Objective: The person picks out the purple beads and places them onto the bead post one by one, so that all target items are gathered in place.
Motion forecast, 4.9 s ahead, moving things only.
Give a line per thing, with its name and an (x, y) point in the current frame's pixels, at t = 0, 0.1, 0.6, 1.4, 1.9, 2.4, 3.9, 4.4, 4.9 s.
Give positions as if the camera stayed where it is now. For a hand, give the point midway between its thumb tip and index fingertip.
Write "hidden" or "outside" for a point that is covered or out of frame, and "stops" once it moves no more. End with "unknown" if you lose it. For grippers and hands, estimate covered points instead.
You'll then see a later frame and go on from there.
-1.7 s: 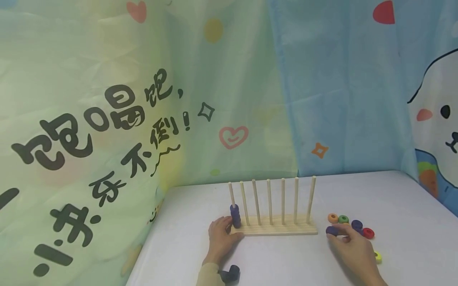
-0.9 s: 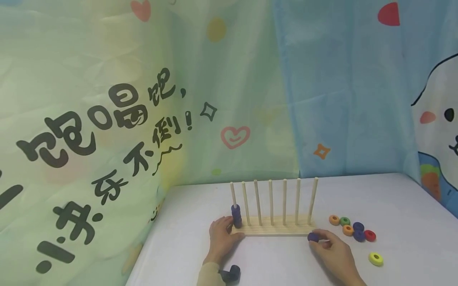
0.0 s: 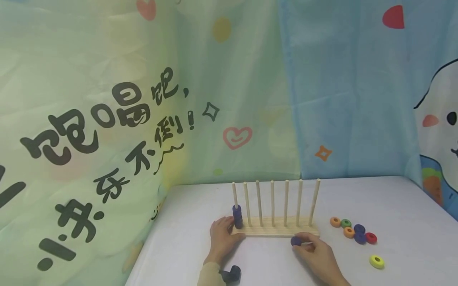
purple bead: (296, 241) (293, 242) (288, 229) (273, 225) (264, 217) (259, 210) (245, 191) (241, 185) (238, 181)
right hand: (299, 238) (296, 238) (291, 225) (275, 221) (266, 215) (262, 208) (250, 190) (246, 184) (242, 179)

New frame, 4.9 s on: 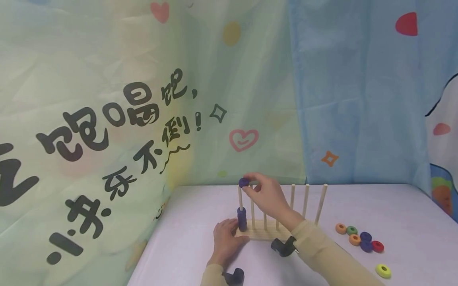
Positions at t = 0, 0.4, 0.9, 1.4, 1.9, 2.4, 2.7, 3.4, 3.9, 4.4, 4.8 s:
purple bead: (244, 183) (241, 184) (240, 184) (240, 187) (241, 206) stops
right hand: (248, 181) (245, 183) (244, 182) (244, 185) (246, 186) (253, 187) (259, 195) (272, 213) (280, 225) (287, 233) (301, 234)

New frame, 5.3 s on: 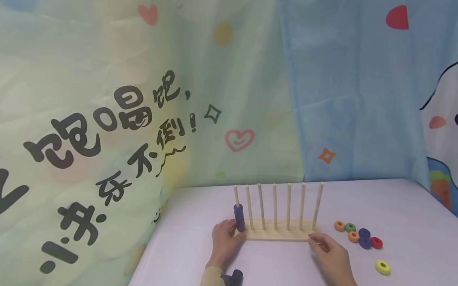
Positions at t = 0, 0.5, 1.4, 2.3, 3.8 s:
right hand: (313, 234) (323, 232) (356, 230) (370, 236) (360, 241)

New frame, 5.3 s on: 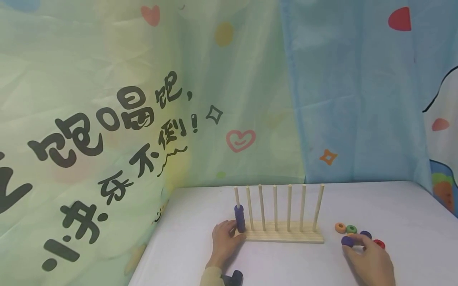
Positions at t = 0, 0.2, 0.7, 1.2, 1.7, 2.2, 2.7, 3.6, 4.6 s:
purple bead: (347, 241) (343, 241) (333, 243) (322, 245) (316, 246) (308, 247) (300, 247) (281, 235) (273, 227)
right hand: (349, 237) (345, 236) (332, 239) (323, 242) (318, 243) (310, 244) (302, 244) (284, 231) (276, 224)

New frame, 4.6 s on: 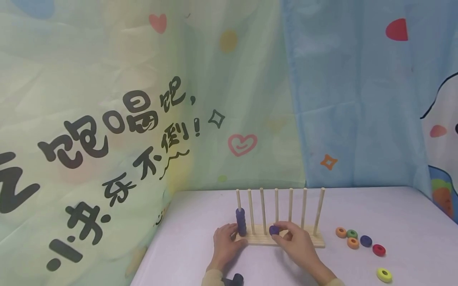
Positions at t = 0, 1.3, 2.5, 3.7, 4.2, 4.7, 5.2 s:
purple bead: (274, 230) (263, 213) (256, 200) (245, 190) (241, 187) (238, 188) (239, 192)
right hand: (277, 227) (268, 212) (259, 199) (248, 189) (246, 186) (243, 187) (244, 189)

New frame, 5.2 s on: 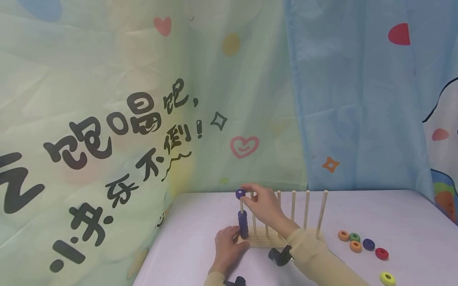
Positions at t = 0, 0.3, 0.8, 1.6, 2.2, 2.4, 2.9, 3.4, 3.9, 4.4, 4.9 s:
purple bead: (240, 194) (240, 194) (242, 209) stops
right hand: (246, 191) (246, 191) (247, 192) (267, 202) (275, 221) (279, 226) (294, 233) (308, 235) (319, 236) (336, 233) (352, 232)

